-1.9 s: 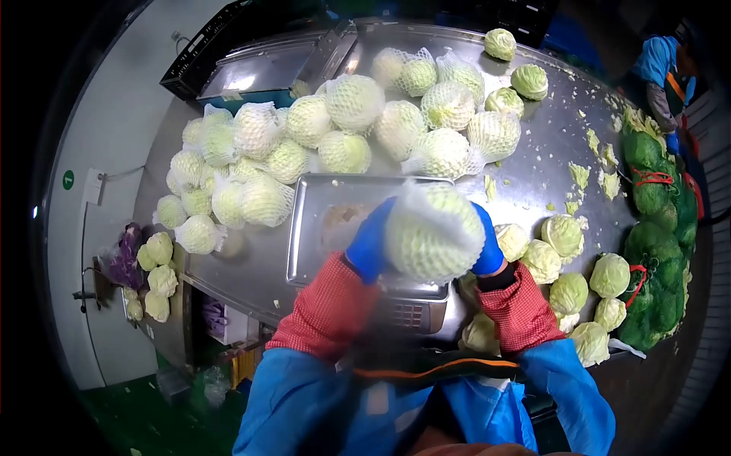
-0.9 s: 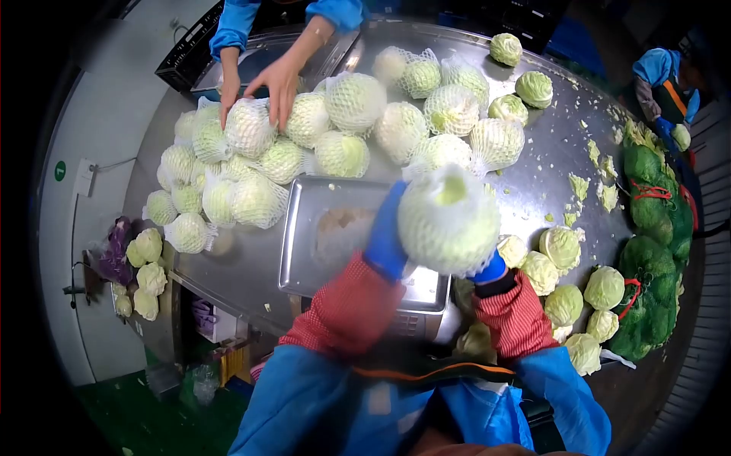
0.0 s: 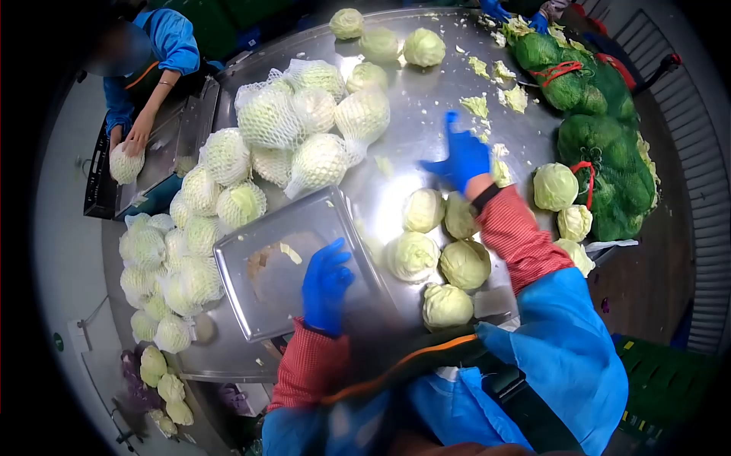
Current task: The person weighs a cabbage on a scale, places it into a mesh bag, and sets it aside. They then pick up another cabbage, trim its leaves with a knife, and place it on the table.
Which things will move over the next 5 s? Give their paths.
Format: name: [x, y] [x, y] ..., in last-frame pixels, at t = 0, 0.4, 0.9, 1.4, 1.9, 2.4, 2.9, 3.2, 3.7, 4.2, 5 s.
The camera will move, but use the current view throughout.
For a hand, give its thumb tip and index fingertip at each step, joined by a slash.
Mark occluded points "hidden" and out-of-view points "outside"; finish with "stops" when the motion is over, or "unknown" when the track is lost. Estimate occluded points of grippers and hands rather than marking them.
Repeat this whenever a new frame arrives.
pale green cabbage: [498, 173] [480, 162] [407, 204] [506, 170] [505, 183] [505, 183] [505, 183] [505, 183] [488, 171] [498, 194] [532, 199]
small pale green cabbage: [423, 210] [423, 210] [423, 210] [423, 210] [418, 203] [321, 254] [306, 269] stops
left hand: [330, 257]/[338, 242] [393, 261]/[405, 251] [412, 295]/[421, 284] [436, 217]/[415, 181] [426, 201]/[402, 178] [339, 259]/[298, 230] [320, 274]/[274, 254] [319, 273]/[274, 253] [322, 276]/[273, 257] [450, 314]/[446, 271] [479, 328]/[480, 277]
right hand: [420, 166]/[452, 115] [493, 160]/[489, 151] [424, 214]/[428, 168] [507, 172]/[533, 150] [467, 224]/[483, 175] [510, 224]/[512, 204] [520, 250]/[517, 237] [522, 245]/[522, 229] [478, 172]/[501, 141] [522, 196]/[520, 175] [544, 203]/[564, 196]

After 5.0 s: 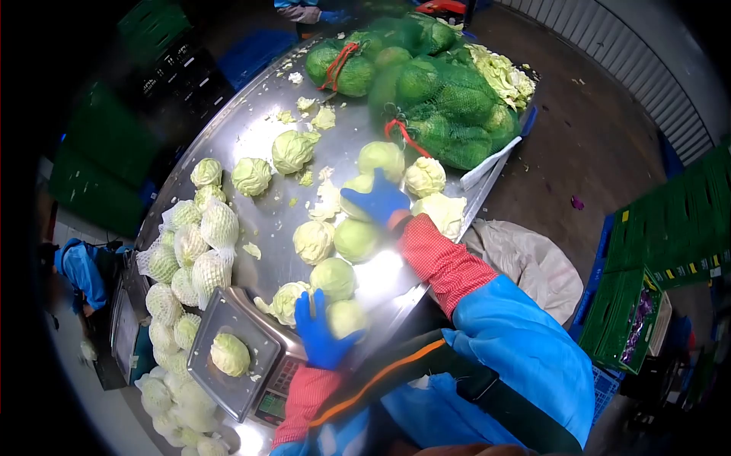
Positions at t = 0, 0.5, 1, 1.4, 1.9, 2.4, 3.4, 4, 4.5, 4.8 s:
pale green cabbage: [360, 194] [338, 186] stops
large whitish cabbage: [440, 217] [440, 217] [412, 215] [395, 212] stops
small whitish cabbage: [425, 177] [425, 177] [425, 177] [411, 169] [414, 174] stops
round pale green cabbage: [346, 319] [346, 319] [358, 285] [353, 268] stops
large white woven sack: [525, 262] [525, 262] [525, 262] [525, 262] [525, 262] [525, 262] [518, 275] [510, 317] [468, 392] outside
white foam net sleeve: [389, 295] [389, 295] [389, 264] [376, 257] stops
left hand: [364, 332]/[321, 293] [364, 326]/[311, 296] [377, 282]/[328, 266] [351, 268]/[312, 258] [406, 325]/[389, 297] [406, 329]/[399, 302] [510, 309]/[505, 310] [488, 349]/[484, 344] [455, 428]/[455, 420] outside
right hand: [348, 196]/[380, 170] [445, 202]/[462, 166] [414, 211]/[427, 174] [420, 194]/[404, 182] [479, 322]/[496, 306] [487, 329]/[506, 317] [521, 322]/[520, 319] [517, 366]/[517, 354] [516, 394]/[510, 385] [516, 402]/[512, 394]

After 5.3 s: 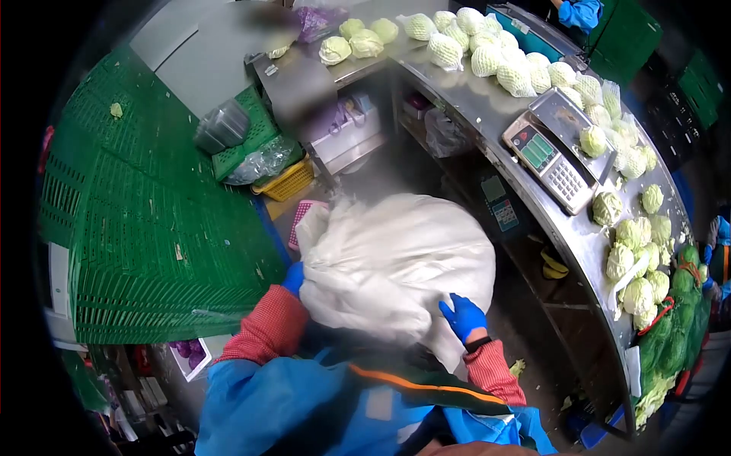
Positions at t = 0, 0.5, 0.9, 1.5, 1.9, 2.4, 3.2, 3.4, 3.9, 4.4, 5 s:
large white woven sack: [397, 268] [408, 300] [364, 306] [415, 287] [555, 330] stops
green mesh bag of cabbages: [669, 342] [669, 342] [669, 342] [669, 342] [669, 342] [674, 346] [668, 324] stops
white foam net sleeve: [633, 370] [633, 370] [633, 370] [633, 370] [633, 370] [630, 371] [644, 336] [637, 343] [638, 348] [638, 353] [631, 267]
small curved knife: hidden hidden hidden hidden hidden [673, 387] [673, 387] [668, 380] [660, 376] [658, 375] [660, 383]
left hand: [322, 261]/[334, 257] [337, 301]/[324, 263] [311, 317]/[291, 297] [358, 288]/[346, 270] [615, 316]/[630, 291] [663, 352]/[684, 329] [675, 300]/[689, 285] [676, 303]/[686, 288] [662, 318]/[668, 308] [634, 348]/[640, 342] [627, 283]/[628, 276]
right hand: [443, 304]/[453, 296] [474, 342]/[477, 336] [524, 340]/[526, 341] [579, 329]/[575, 331] [653, 364]/[658, 366] [642, 385]/[644, 392] [656, 356]/[655, 355] [648, 388]/[648, 387] [646, 392]/[646, 395] stops

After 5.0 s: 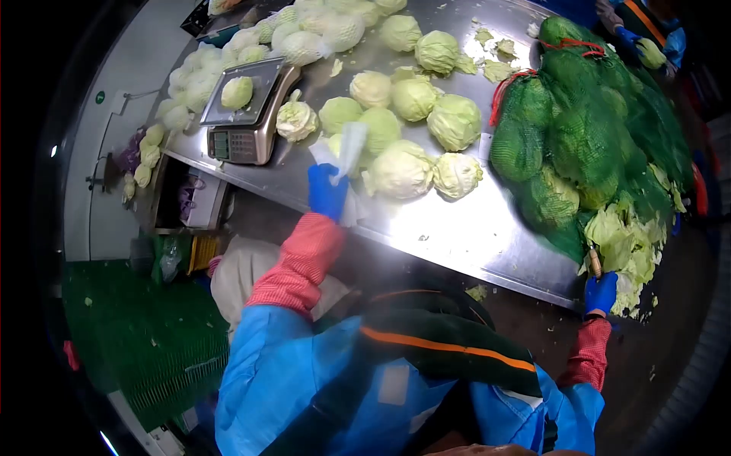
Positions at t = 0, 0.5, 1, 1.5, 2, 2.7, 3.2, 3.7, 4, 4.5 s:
large whitish cabbage: [401, 170] [401, 170] [408, 179] [400, 172] [400, 172] [400, 172] [400, 172] [421, 178] [467, 216] [498, 214]
small whitish cabbage: [457, 174] [457, 174] [457, 174] [467, 182] [497, 213] [400, 208] [302, 164] [305, 171] stops
white foam net sleeve: [331, 169] [275, 92] stops
white foam net sleeve: [351, 148] [299, 97] stops
small curved knife: [595, 261] [591, 244] [589, 256] [543, 215] [552, 209] [452, 191] [462, 186] [492, 228] [509, 253] [544, 218]
left hand: [342, 176]/[331, 170] [382, 143]/[383, 116] [424, 188]/[417, 151] [480, 186]/[469, 153] [507, 230]/[496, 190] [378, 201]/[389, 179] [326, 165]/[297, 141] [406, 174]/[384, 153] [463, 233]/[457, 184] [511, 244]/[497, 190]
right hand: [598, 277]/[603, 277] [580, 266]/[588, 268] [576, 285]/[582, 279] [515, 238]/[509, 234] [526, 219]/[519, 212] [458, 211]/[440, 212] [465, 215]/[454, 214] [447, 177]/[437, 172] [501, 222]/[479, 235] [523, 248]/[525, 244]

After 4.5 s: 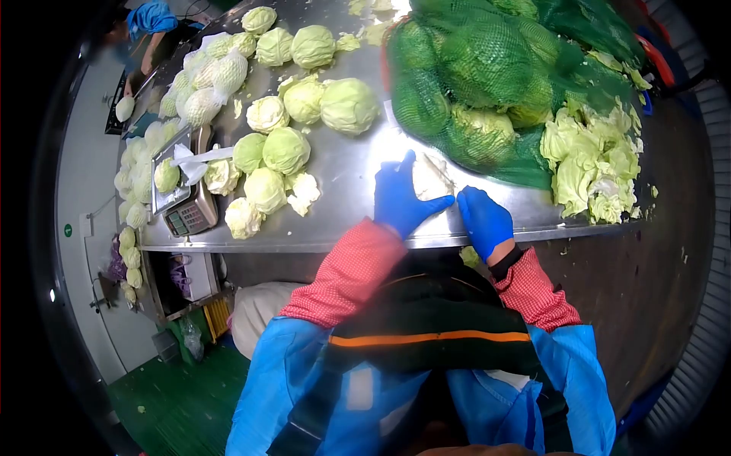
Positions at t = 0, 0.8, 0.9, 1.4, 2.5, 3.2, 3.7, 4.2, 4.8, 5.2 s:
large whitish cabbage: [420, 179] [420, 183] [415, 190] [379, 203] [401, 184] [407, 188] [380, 204] [382, 172] [372, 191] [376, 188]
small curved knife: [439, 173] [439, 172] [430, 174] hidden [409, 166] [425, 166] [422, 154] [428, 131] [407, 145] [395, 152]
left hand: [448, 204]/[408, 155] [430, 205]/[397, 158] [422, 211]/[391, 163] [390, 225]/[351, 192] [412, 189]/[374, 151] [418, 205]/[386, 153] [353, 191]/[369, 174] [319, 197]/[361, 159] [384, 210]/[345, 170] [389, 207]/[350, 170]
right hand: [463, 202]/[464, 197] [451, 187]/[460, 176] [441, 184]/[451, 163] [414, 177]/[431, 148] [435, 190]/[435, 182] [435, 174]/[447, 167] [442, 174]/[448, 170] [426, 180]/[426, 151] [421, 205]/[421, 196] [446, 175]/[444, 178]

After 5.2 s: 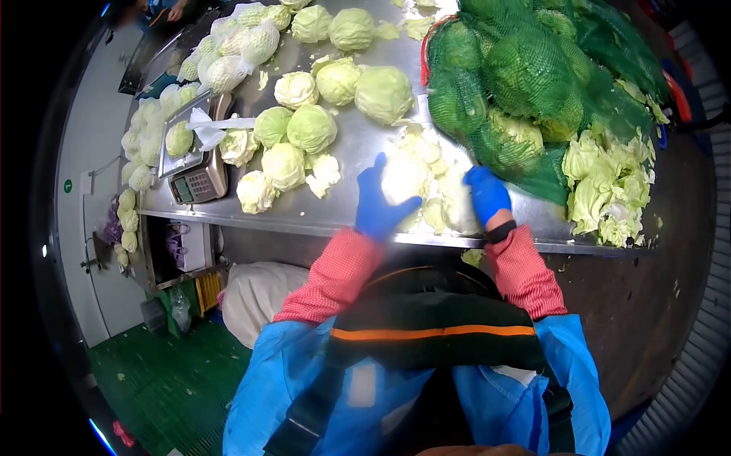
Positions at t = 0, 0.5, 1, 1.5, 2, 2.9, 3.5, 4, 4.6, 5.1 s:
large whitish cabbage: [404, 179] [401, 180] [375, 180] [308, 180] [233, 90] [251, 97] stops
large light green cabbage: [384, 93] [384, 93] [384, 93] [384, 93] [384, 93] [381, 109] [389, 177] [398, 183] [403, 163] [399, 194]
small curved knife: [432, 146] [416, 152] [480, 128] [380, 144] [366, 193] [432, 126] [411, 135] [432, 139] [415, 159] [407, 139]
left hand: [415, 200]/[380, 157] [411, 204]/[380, 156] [367, 190]/[384, 163] [273, 174]/[304, 153] [254, 93]/[224, 84] [378, 105]/[367, 83] [387, 191]/[359, 152] [403, 201]/[372, 158] [413, 178]/[374, 138] [394, 208]/[370, 166]
right hand: [473, 177]/[470, 180] [411, 183]/[419, 161] [468, 172]/[473, 153] [388, 171]/[382, 171] [380, 203]/[381, 175] [428, 149]/[426, 140] [413, 161]/[413, 159] [430, 169]/[440, 158] [432, 176]/[434, 165] [412, 165]/[414, 152]

